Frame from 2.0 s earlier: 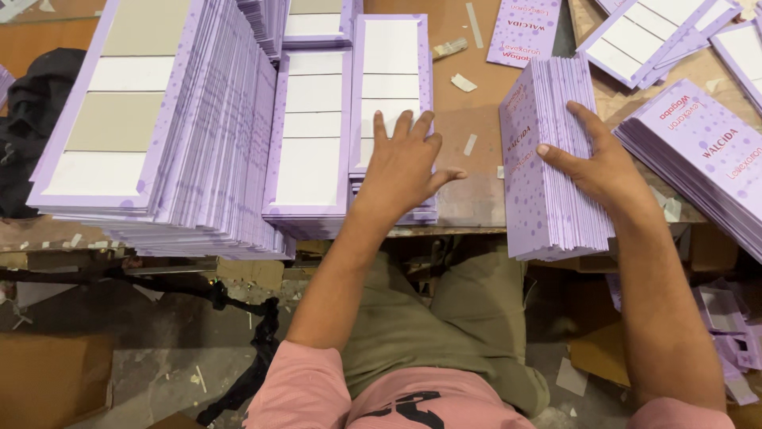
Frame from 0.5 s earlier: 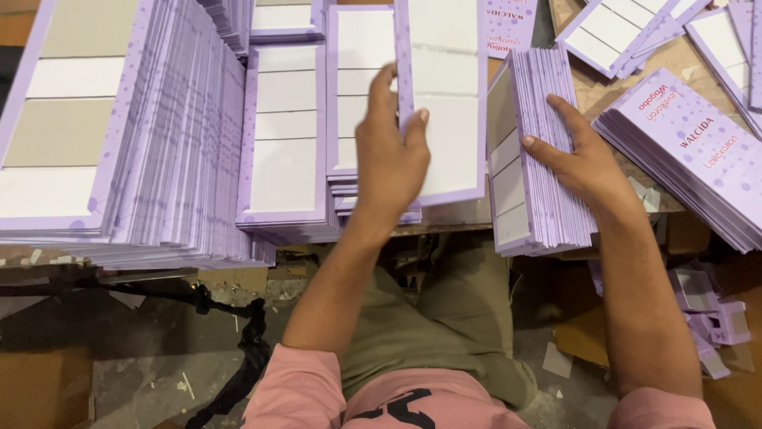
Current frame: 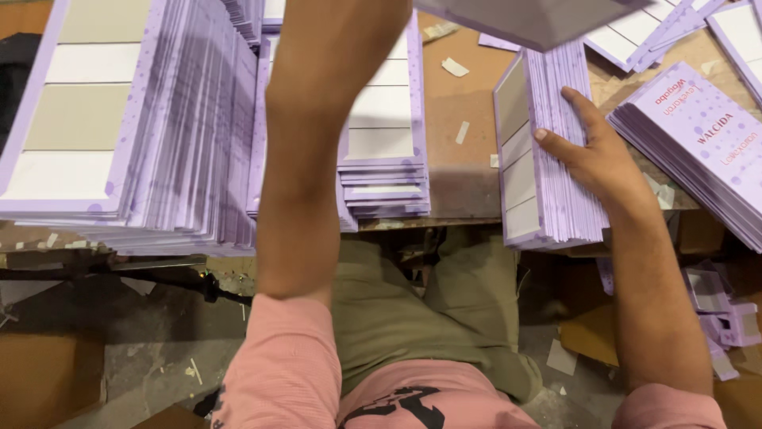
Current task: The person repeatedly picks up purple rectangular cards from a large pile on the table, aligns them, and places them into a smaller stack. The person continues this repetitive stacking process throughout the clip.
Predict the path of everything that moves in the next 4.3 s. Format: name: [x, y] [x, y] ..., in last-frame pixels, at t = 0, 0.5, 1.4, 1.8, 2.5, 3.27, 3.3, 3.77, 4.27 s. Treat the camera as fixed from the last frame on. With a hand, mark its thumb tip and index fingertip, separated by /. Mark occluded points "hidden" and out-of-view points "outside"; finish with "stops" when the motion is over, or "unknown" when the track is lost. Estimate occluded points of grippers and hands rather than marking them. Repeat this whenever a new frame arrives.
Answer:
purple card with white panels: [406, 89] [370, 91] [386, 95] [379, 83] stops
purple card with wide beige panel: [516, 153] [516, 153] [516, 153] [516, 153] [516, 153] [523, 157] [523, 157] [516, 139] [312, 143]

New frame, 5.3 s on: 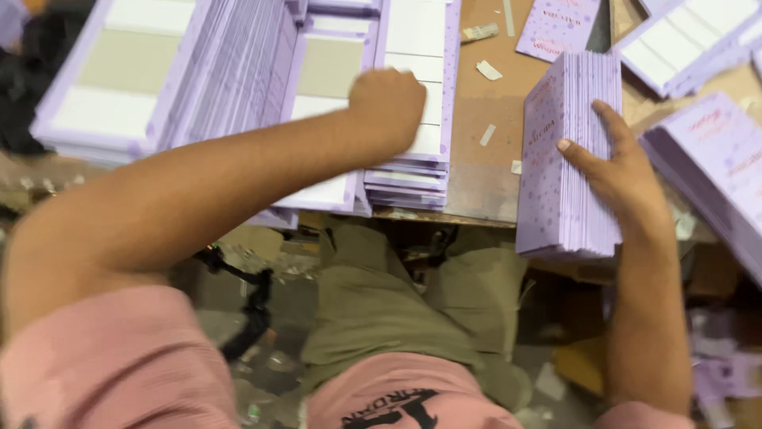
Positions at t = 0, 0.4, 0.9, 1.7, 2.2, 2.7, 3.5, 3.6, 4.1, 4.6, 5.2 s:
purple card with white panels: [542, 155] [542, 155] [542, 155] [542, 155] [542, 155] [542, 155] [542, 155] [542, 155] [548, 156] [527, 167] [492, 173]
left hand: [391, 126]/[397, 118] [349, 255]/[341, 245] [350, 250]/[325, 249] [299, 190]/[307, 192] [298, 186]/[306, 187] [293, 180]/[298, 186] [522, 246]/[506, 228] [581, 244]/[544, 196] [573, 234]/[536, 188] [533, 233]/[519, 199] [467, 242]/[467, 228]
right hand: [561, 147]/[600, 107] [559, 141]/[594, 101] [559, 144]/[595, 107] [562, 145]/[602, 106] [565, 146]/[603, 108] [565, 148]/[602, 110] [578, 152]/[606, 119] [577, 153]/[604, 119] [574, 156]/[604, 122] stops

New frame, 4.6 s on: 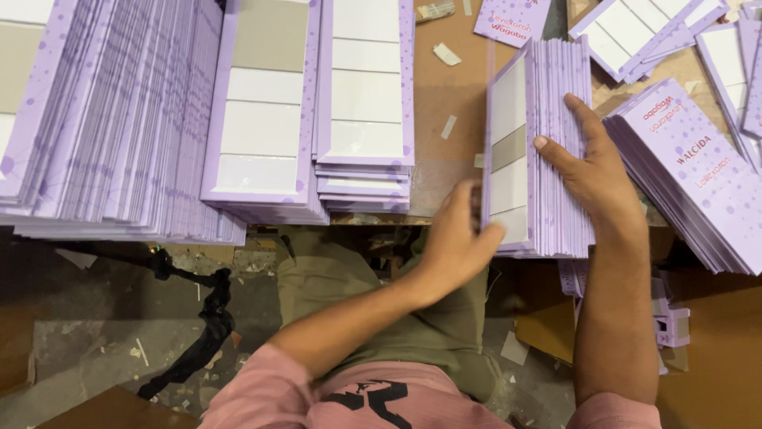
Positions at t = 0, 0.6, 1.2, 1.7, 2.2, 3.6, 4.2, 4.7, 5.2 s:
purple card with white panels: [487, 155] [449, 168] [385, 223] [288, 146] [263, 125] [260, 111] [261, 96] stops
left hand: [496, 224]/[480, 187] [428, 242]/[427, 226] [411, 245]/[398, 235] unknown
right hand: [536, 140]/[565, 99] [533, 145]/[564, 105] [535, 144]/[564, 103] [522, 129]/[555, 86] [535, 131]/[568, 86] [543, 142]/[574, 98] [544, 142]/[575, 98] [538, 145]/[572, 104] [536, 148]/[569, 105]

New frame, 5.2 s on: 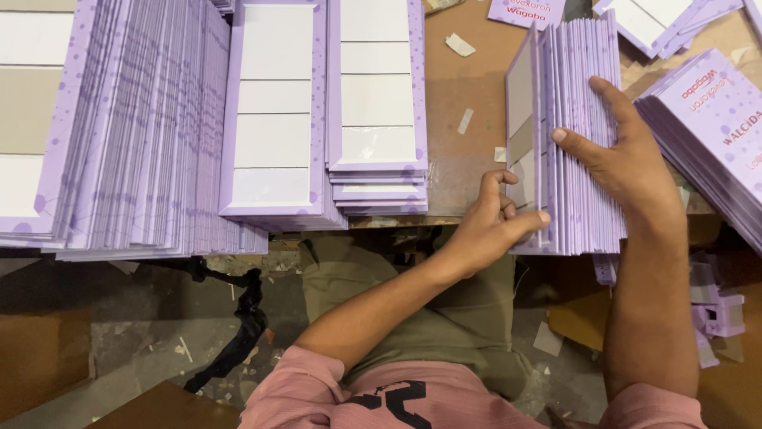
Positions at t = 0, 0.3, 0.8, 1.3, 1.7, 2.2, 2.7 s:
purple card with narrow beige stripe: [522, 141] [497, 142] [260, 126] [234, 129] [240, 121] [252, 124] [234, 109]
left hand: [540, 217]/[512, 181] [499, 218]/[491, 212] [315, 236]/[300, 175] [324, 191]/[293, 176] [317, 217]/[296, 183] [322, 220]/[303, 191] [341, 212]/[294, 158]

